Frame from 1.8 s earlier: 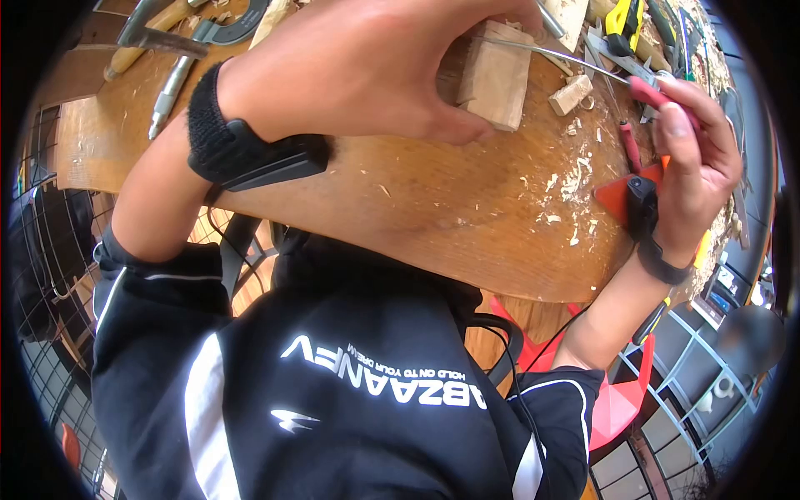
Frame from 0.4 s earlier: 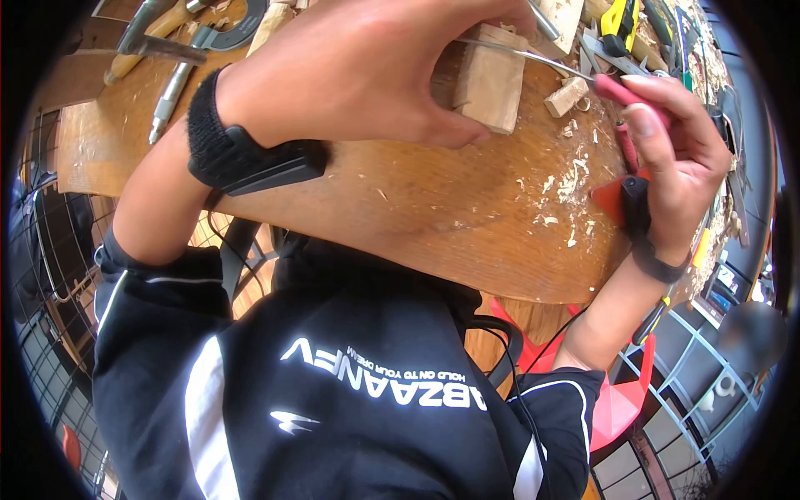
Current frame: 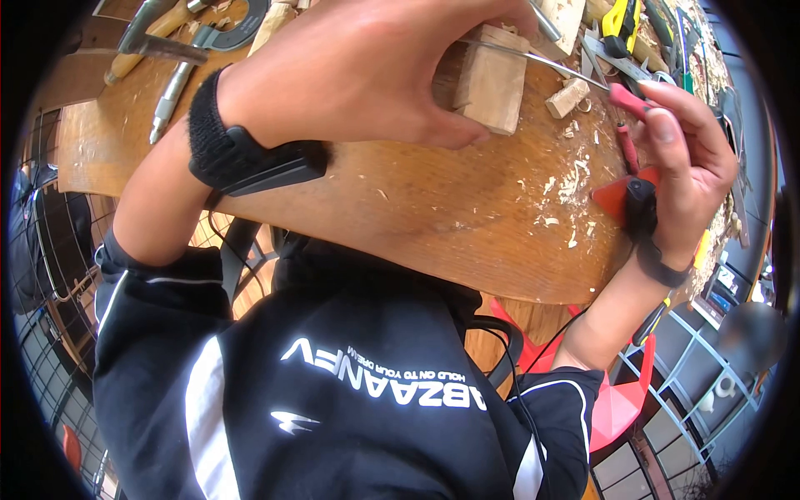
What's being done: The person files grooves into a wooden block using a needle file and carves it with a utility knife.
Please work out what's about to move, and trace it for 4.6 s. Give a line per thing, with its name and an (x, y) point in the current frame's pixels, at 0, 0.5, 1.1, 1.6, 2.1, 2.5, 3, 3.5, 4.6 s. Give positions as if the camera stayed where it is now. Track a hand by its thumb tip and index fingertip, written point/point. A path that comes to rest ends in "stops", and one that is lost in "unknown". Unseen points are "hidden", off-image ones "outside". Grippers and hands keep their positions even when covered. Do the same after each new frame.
needle file with red handle: (590, 81) (576, 75) (594, 77) (591, 79) (592, 76) (622, 80) (624, 81) (606, 78) (613, 81)
left hand: (484, 137)/(546, 30) (487, 131)/(549, 33) (487, 134)/(548, 31) (487, 138)/(550, 35) (484, 130)/(540, 28) (478, 120)/(528, 30) (479, 126)/(536, 23) (485, 133)/(553, 26) (478, 128)/(532, 28)
right hand: (652, 118)/(644, 86) (630, 121)/(628, 85) (641, 126)/(637, 86) (652, 123)/(645, 82) (657, 115)/(650, 71) (684, 114)/(683, 75) (685, 119)/(683, 83) (675, 120)/(672, 79) (684, 115)/(678, 84)

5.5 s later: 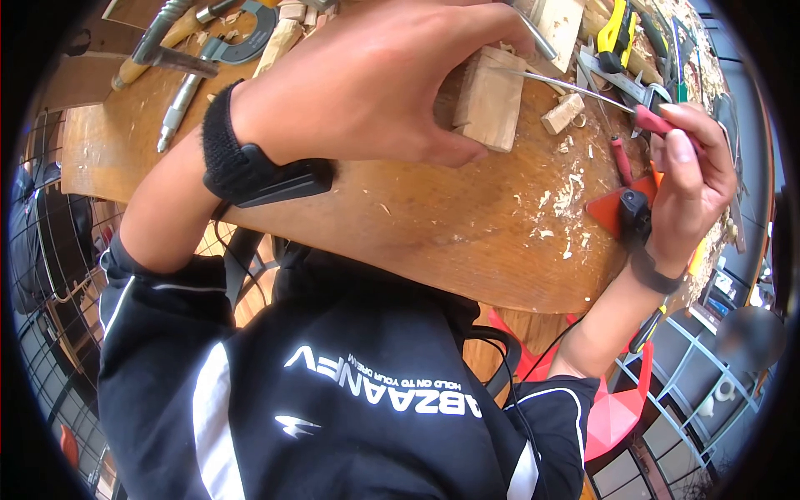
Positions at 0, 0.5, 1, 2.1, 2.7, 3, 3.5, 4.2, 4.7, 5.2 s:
needle file with red handle: (610, 102) (581, 95) (562, 92) (587, 95) (595, 94) (589, 95) (576, 97) (603, 103) (591, 105) (574, 98)
left hand: (477, 157)/(531, 48) (485, 159)/(552, 50) (486, 162)/(552, 50) (485, 158)/(554, 46) (479, 158)/(547, 46) (484, 154)/(546, 45) (492, 166)/(556, 52) (476, 153)/(544, 45) (480, 149)/(530, 48) (485, 161)/(553, 51)
right hand: (670, 129)/(664, 100) (639, 133)/(633, 101) (618, 133)/(612, 100) (656, 121)/(638, 98) (649, 131)/(647, 99) (642, 135)/(639, 103) (636, 129)/(628, 97) (647, 121)/(642, 102) (643, 143)/(638, 118) (628, 136)/(622, 106)

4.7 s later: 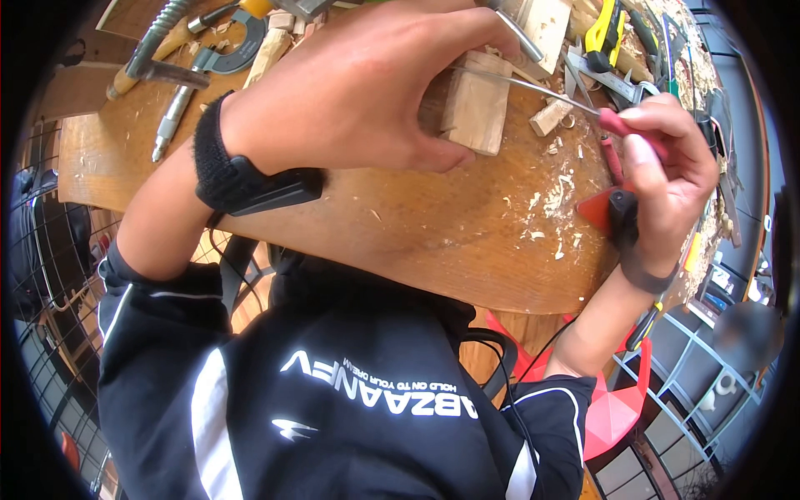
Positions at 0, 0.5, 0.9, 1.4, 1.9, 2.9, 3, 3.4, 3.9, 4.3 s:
needle file with red handle: (578, 105) (561, 100) (597, 92) (581, 89) (571, 88) (562, 90) (566, 91) (587, 92) (596, 99) (572, 97)
left hand: (466, 154)/(514, 51) (470, 166)/(536, 54) (469, 164)/(530, 49) (466, 162)/(531, 45) (471, 163)/(521, 48) (474, 161)/(534, 46) (480, 164)/(544, 45) (467, 157)/(531, 45) (469, 161)/(527, 46) (473, 165)/(534, 50)
right hand: (631, 142)/(626, 116) (615, 136)/(609, 105) (657, 133)/(656, 103) (633, 125)/(629, 98) (627, 111)/(615, 97) (616, 113)/(603, 96) (623, 118)/(609, 99) (643, 118)/(632, 98) (665, 123)/(649, 104) (633, 120)/(614, 104)

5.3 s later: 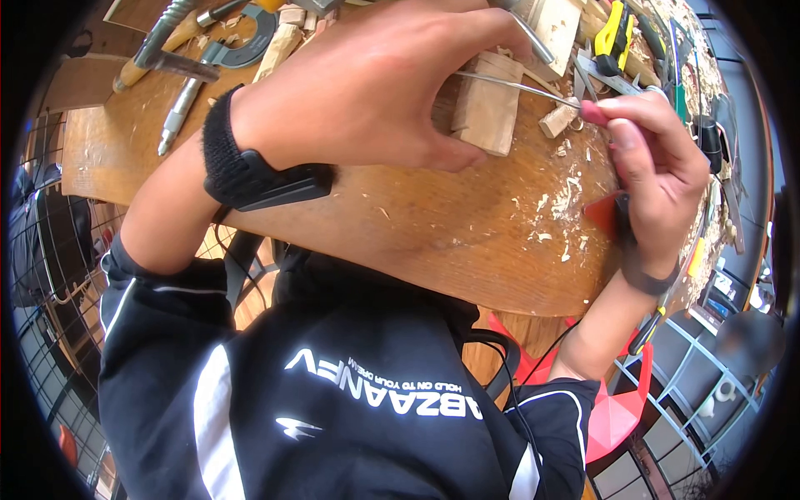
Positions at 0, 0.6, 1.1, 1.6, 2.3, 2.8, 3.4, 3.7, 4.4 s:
needle file with red handle: (562, 101) (553, 100) (585, 105) (563, 105) (590, 105) (573, 103) stops
right hand: (617, 122)/(603, 104) (606, 131)/(612, 106) (635, 132)/(631, 104) (617, 128)/(603, 111) (641, 135)/(640, 107) (617, 137)/(613, 110) (615, 143)/(618, 110) (616, 148)/(626, 110) (638, 128)/(629, 100)

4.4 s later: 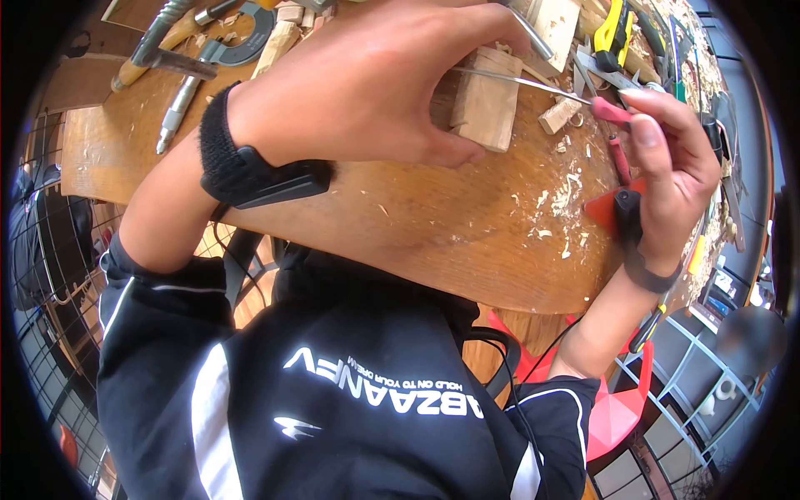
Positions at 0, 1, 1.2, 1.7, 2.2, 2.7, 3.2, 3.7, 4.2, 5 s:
needle file with red handle: (571, 96) (584, 101) (568, 103) (567, 98) (589, 99) (603, 108) (577, 107) (569, 104) (582, 103) (592, 105)
left hand: (482, 161)/(544, 50) (473, 162)/(532, 47) (473, 157)/(534, 47) (477, 161)/(540, 48) (477, 155)/(544, 45) (484, 154)/(544, 39) (457, 128)/(526, 48) (488, 159)/(547, 42) (483, 154)/(541, 42) (483, 156)/(540, 40)
right hand: (638, 123)/(629, 95) (622, 145)/(632, 112) (618, 144)/(621, 111) (619, 145)/(620, 108) (647, 129)/(644, 100) (663, 136)/(658, 116) (625, 147)/(628, 121) (629, 129)/(624, 114) (641, 131)/(639, 115) (646, 141)/(651, 115)

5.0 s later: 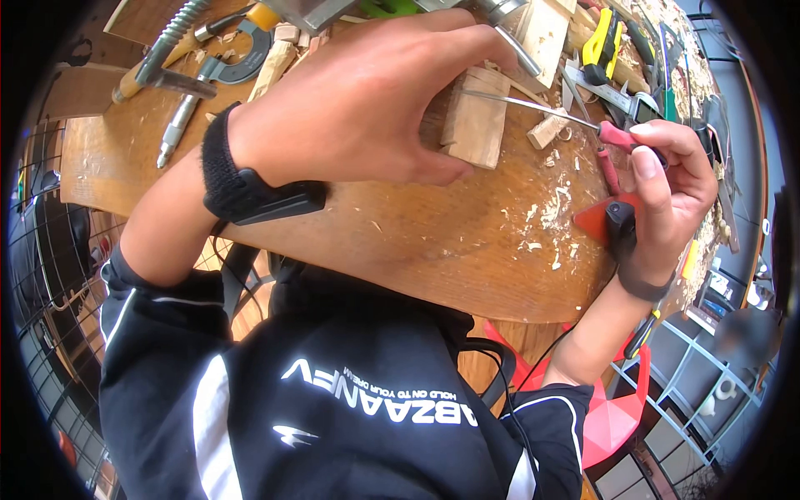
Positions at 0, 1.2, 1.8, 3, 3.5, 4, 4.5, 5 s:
needle file with red handle: (578, 120) (562, 117) (558, 118) (556, 121) (544, 118) (556, 121) (552, 121) (539, 120)
right hand: (630, 153)/(636, 127) (624, 154)/(620, 128) (616, 157)/(610, 134) (614, 153)/(611, 135) (609, 147)/(603, 130) (625, 144)/(617, 127) (600, 146)/(598, 124) (586, 157)/(583, 126)

